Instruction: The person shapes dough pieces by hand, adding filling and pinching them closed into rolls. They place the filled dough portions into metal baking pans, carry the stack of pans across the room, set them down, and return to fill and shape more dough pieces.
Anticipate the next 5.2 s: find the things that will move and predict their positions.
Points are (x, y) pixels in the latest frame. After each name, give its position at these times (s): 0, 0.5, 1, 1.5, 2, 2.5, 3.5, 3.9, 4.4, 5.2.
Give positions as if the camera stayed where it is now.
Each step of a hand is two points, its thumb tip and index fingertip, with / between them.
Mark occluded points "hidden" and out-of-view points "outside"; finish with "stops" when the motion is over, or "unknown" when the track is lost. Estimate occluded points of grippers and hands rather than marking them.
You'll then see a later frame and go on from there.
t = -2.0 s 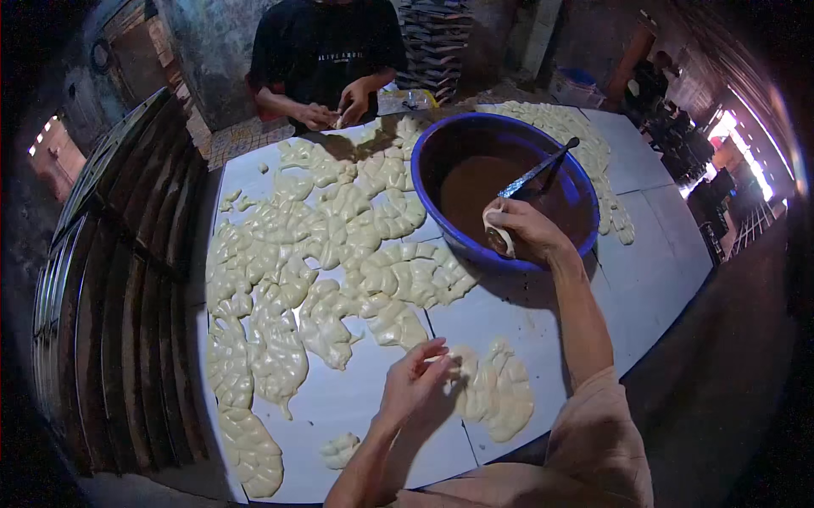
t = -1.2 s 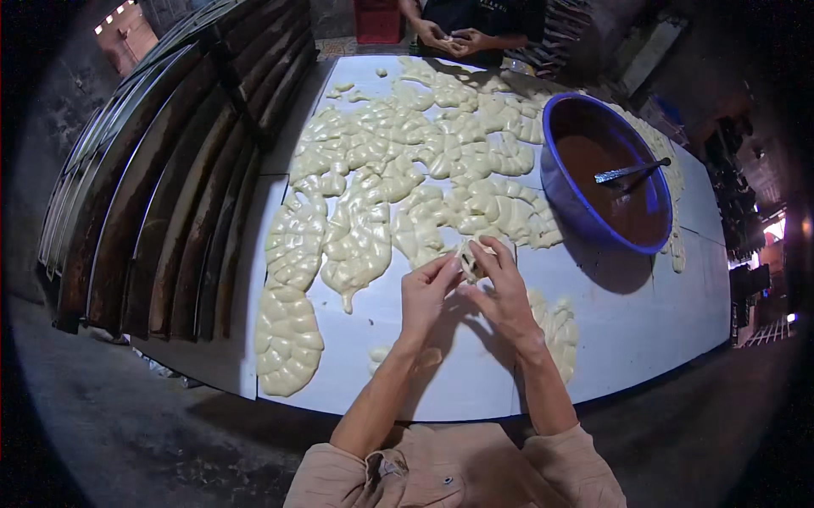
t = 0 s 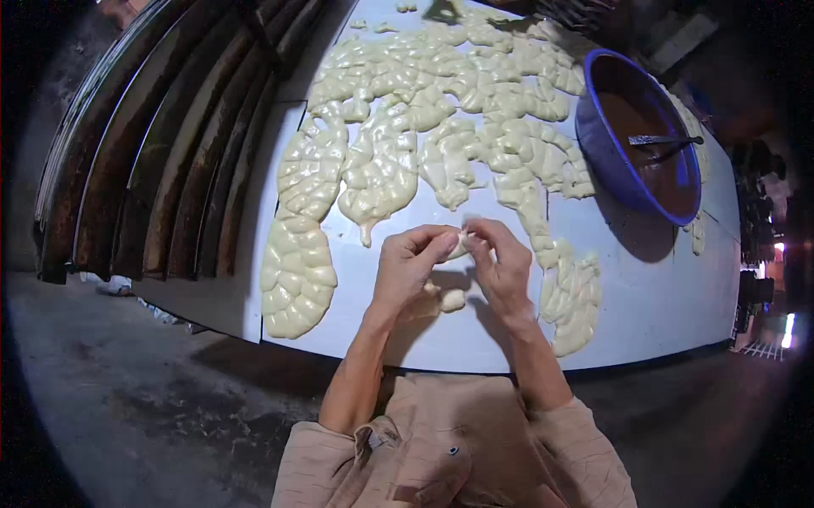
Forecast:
filled dough piece: (458, 245) (445, 283) (443, 285) hidden hidden hidden hidden hidden hidden hidden
cluster of filled dough rolls: (435, 300) (435, 300) (435, 300) (419, 306) (424, 325) (238, 362) (99, 45) (99, 34) (94, 41) (94, 41)
left hand: (452, 237)/(456, 227) (430, 318)/(428, 281) (404, 333)/(396, 253) (402, 335)/(400, 274) (414, 336)/(417, 310) (221, 388)/(203, 334) (103, 42)/(111, 57) (105, 58)/(112, 60) unknown
right hand: (461, 242)/(471, 229) (453, 302)/(454, 272) (450, 328)/(458, 263) (439, 332)/(431, 279) (433, 336)/(428, 304) (279, 377)/(246, 315) (122, 33)/(128, 34) unknown

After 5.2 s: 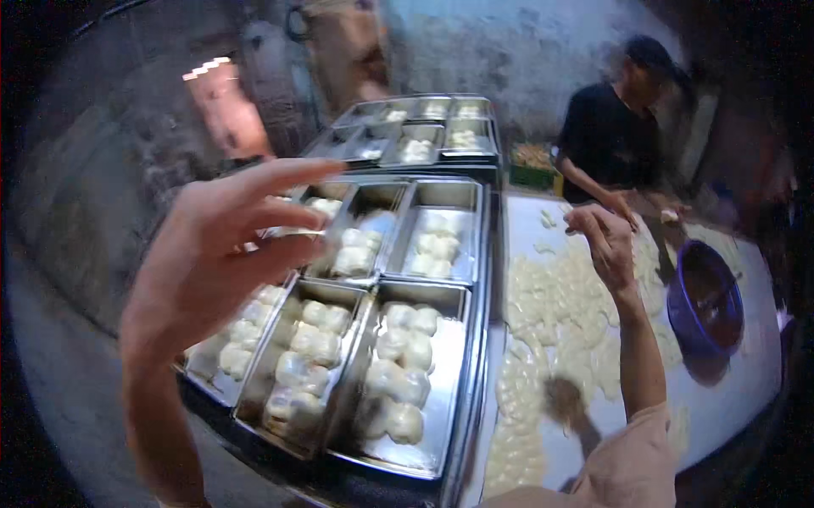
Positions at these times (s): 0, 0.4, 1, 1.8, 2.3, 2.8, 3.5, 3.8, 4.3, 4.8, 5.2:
filled dough piece: hidden hidden hidden (685, 371) (685, 375) (688, 383) (696, 377) (707, 357) (696, 367) (709, 354) (706, 307)
left hand: (312, 244)/(318, 174) (363, 504)/(371, 479) (633, 439)/(629, 424) (674, 381)/(674, 370) (673, 383)/(670, 381) (679, 386)/(680, 362) (683, 385)/(679, 381) (695, 386)/(690, 350) (693, 367)/(687, 355) (720, 357)/(706, 330) (688, 355)/(681, 346)
right hand: (578, 218)/(571, 220) (610, 416)/(601, 422) (681, 397)/(681, 395) (689, 369)/(684, 362) (689, 375)/(688, 373) (694, 382)/(693, 375) (696, 378)/(696, 375) (712, 358)/(707, 349) (696, 363)/(696, 357) (716, 344)/(711, 342) (707, 300)/(704, 299)

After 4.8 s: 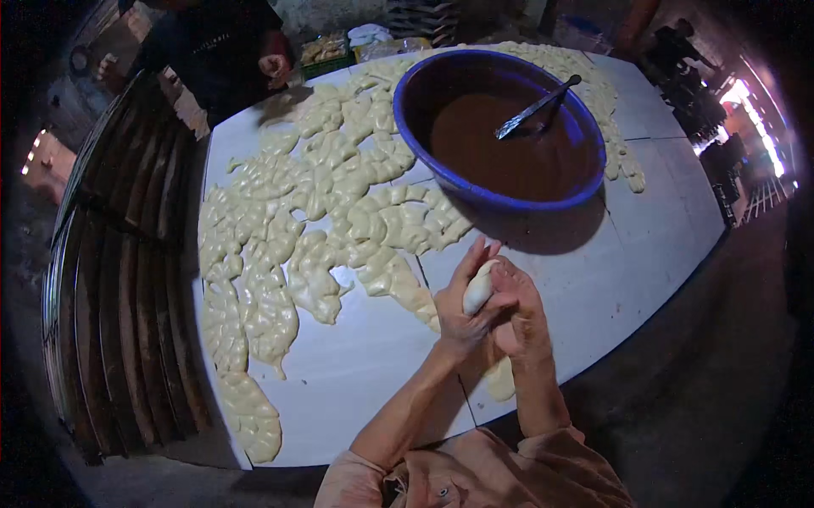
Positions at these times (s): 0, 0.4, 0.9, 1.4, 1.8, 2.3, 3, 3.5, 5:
filled dough piece: (480, 288) (501, 174) (498, 172) (400, 296) (353, 332) (344, 357) (352, 376) (361, 381) (361, 381)
left hand: (512, 298)/(466, 231) (449, 280)/(441, 259) (438, 281)/(436, 268) (363, 309)/(378, 302) (325, 347)/(331, 333) (311, 362)/(321, 350) (326, 382)/(338, 371) (348, 389)/(340, 366) (445, 364)/(435, 309)
right hand: (496, 265)/(486, 258) (496, 158)/(495, 157) (480, 154)/(480, 163) (393, 308)/(389, 286) (341, 356)/(338, 340) (326, 389)/(323, 363) (335, 388)/(341, 377) (404, 350)/(415, 329) (462, 341)/(459, 312)

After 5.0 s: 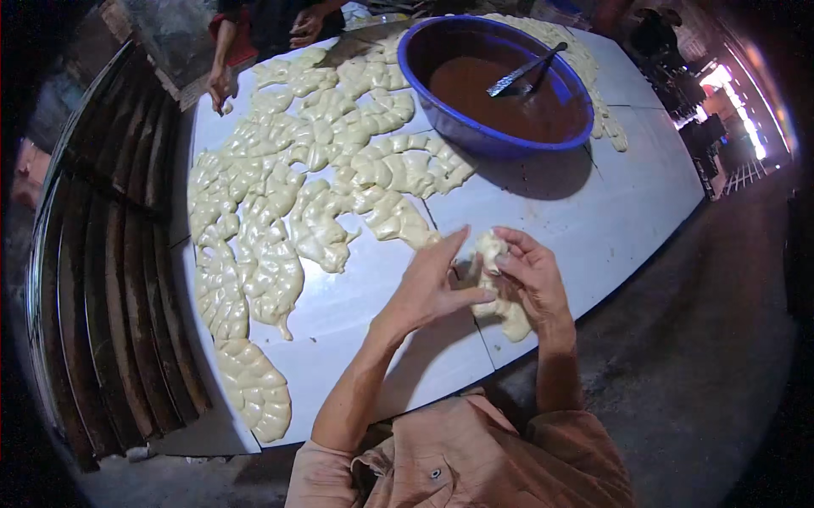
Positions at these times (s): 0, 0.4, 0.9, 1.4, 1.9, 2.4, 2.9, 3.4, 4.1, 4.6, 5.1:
filled dough piece: (491, 251) (491, 251) (511, 193) (506, 130) (467, 188) (372, 260) (366, 291) (352, 298) (359, 317) hidden hidden
filled dough piece: hidden hidden hidden hidden hidden hidden hidden hidden hidden (426, 240) (454, 239)
left hand: (482, 286)/(465, 231) (477, 259)/(446, 224) (549, 206)/(500, 152) (474, 220)/(464, 207) (441, 186)/(462, 185) (363, 257)/(364, 250) (340, 273)/(349, 269) (342, 296)/(348, 283) (348, 319)/(346, 301) (392, 269)/(387, 241) (433, 243)/(434, 232)
right hand: (502, 254)/(492, 230) (493, 239)/(495, 228) (538, 162)/(527, 159) (498, 126)/(500, 127) (469, 153)/(465, 148) (375, 264)/(369, 248) (359, 288)/(357, 268) (347, 297)/(352, 289) (365, 318)/(365, 307) (430, 248)/(436, 223) (448, 236)/(453, 230)

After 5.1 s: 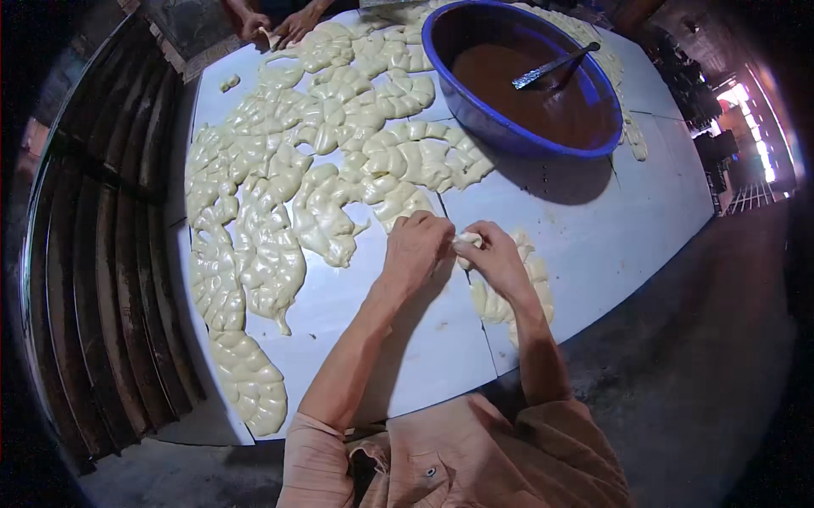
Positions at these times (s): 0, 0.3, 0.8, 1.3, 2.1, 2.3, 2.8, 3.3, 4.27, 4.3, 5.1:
filled dough piece: (467, 245) (544, 254) (465, 284) (450, 308) (497, 330) (533, 277) (528, 245) (560, 145) (476, 207) (463, 215) (394, 269)
left hand: (445, 247)/(447, 235) (451, 251)/(451, 229) (449, 299)/(448, 281) (450, 332)/(445, 299) (455, 252)/(450, 243) (459, 242)/(452, 209) (537, 247)/(520, 189) (555, 223)/(521, 182) (458, 205)/(470, 197) (444, 215)/(452, 208) (382, 285)/(385, 267)
right hand: (461, 241)/(467, 234) (561, 245)/(549, 231) (475, 288)/(472, 267) (451, 317)/(446, 304) (499, 329)/(490, 320) (544, 269)/(523, 262) (528, 257)/(532, 243) (576, 123)/(571, 118) (495, 193)/(491, 176) (481, 212)/(479, 189) (394, 296)/(390, 276)

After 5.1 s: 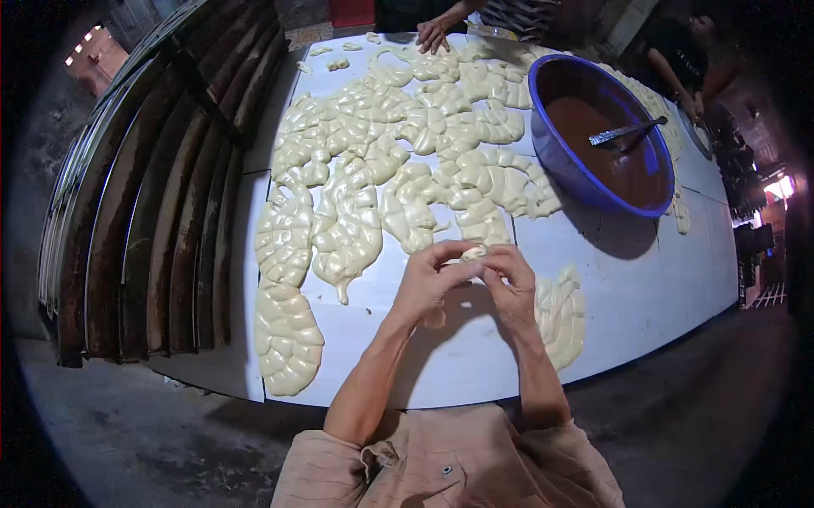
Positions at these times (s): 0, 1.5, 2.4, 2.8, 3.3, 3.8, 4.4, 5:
filled dough piece: (473, 254) (449, 311) (456, 306) (456, 306) (456, 306) (456, 306) (456, 306) hidden
filled dough piece: hidden (495, 240) (528, 240) (526, 244) (593, 271) (552, 266) (602, 221) (607, 167)
left hand: (470, 257)/(473, 246) (438, 321)/(445, 258) (506, 241)/(515, 224) (504, 238)/(510, 237) (508, 251)/(519, 227) (547, 269)/(538, 238) (619, 252)/(577, 193) (566, 236)/(557, 222)
right hand: (474, 272)/(475, 254) (469, 301)/(477, 281) (519, 236)/(525, 233) (519, 244)/(518, 242) (599, 278)/(594, 250) (558, 260)/(563, 256) (625, 202)/(619, 203) (600, 159)/(599, 164)

